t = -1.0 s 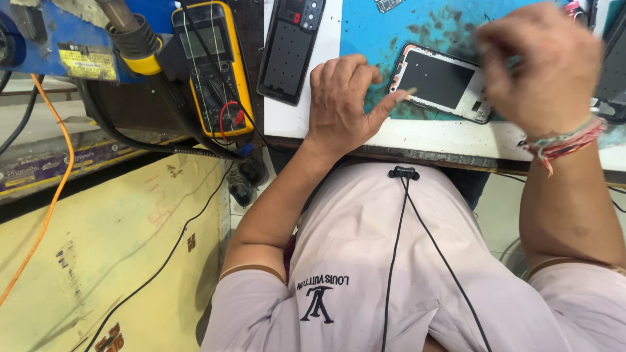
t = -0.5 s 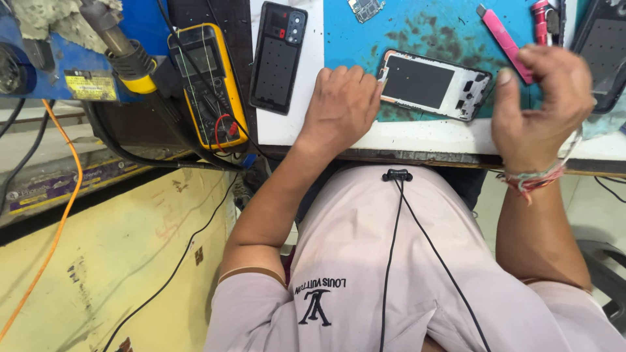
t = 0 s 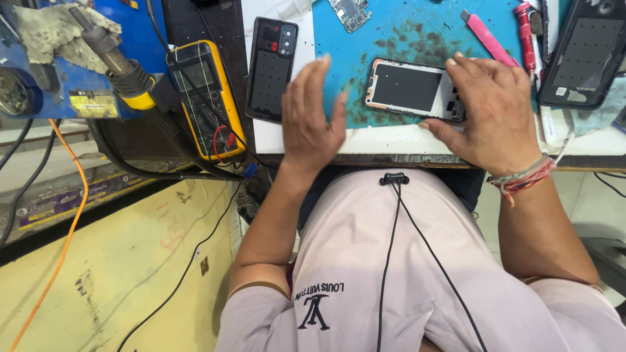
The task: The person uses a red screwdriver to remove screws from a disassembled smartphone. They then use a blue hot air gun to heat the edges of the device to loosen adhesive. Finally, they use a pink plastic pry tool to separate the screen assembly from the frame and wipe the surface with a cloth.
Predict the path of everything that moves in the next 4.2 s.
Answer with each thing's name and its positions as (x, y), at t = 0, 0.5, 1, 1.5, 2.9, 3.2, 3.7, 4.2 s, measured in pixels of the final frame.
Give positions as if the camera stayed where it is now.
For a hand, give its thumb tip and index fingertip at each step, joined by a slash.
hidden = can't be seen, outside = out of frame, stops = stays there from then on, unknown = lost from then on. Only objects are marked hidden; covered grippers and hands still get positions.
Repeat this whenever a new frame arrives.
white and black phone frame with copper rim: (419, 90) (404, 79) (407, 81) (407, 81) (396, 81) (397, 72) (399, 76) (398, 77)
light blue wiping cloth: (597, 114) (597, 114) (597, 114) outside (380, 25) (437, 94) (426, 79) (392, 42)
left hand: (343, 92)/(327, 59) (394, 117)/(380, 88) (397, 118)/(396, 110) (397, 121)/(396, 111) (422, 132)/(412, 96) stops
right hand: (430, 124)/(454, 66) (401, 118)/(437, 83) (603, 69)/(616, 47) (608, 89)/(623, 76) (398, 30)/(401, 32) (448, 96)/(453, 97) (437, 81)/(444, 83) (409, 44)/(413, 45)

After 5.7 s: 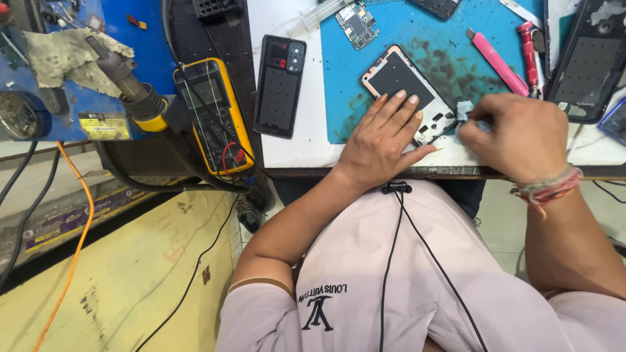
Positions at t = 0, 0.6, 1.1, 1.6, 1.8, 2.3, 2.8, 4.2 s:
white and black phone frame with copper rim: (409, 95) (406, 98) (405, 98) (410, 103) (409, 101) (408, 92) (408, 91) (399, 111)
light blue wiping cloth: (468, 114) (381, 46) (380, 51) (364, 70) (367, 71) (479, 80) (440, 113) (440, 121)
left hand: (433, 148)/(420, 112) (433, 146)/(424, 110) (433, 146)/(422, 111) (433, 146)/(420, 116) (433, 147)/(419, 121) (433, 146)/(420, 110) (431, 147)/(420, 110) (421, 134)/(405, 84)
right hand: (465, 126)/(477, 120) (390, 40)/(396, 41) (388, 55)/(397, 55) (379, 72)/(387, 69) (379, 68)/(392, 66) (501, 72)/(511, 73) (440, 134)/(444, 131) (440, 108)/(449, 111)

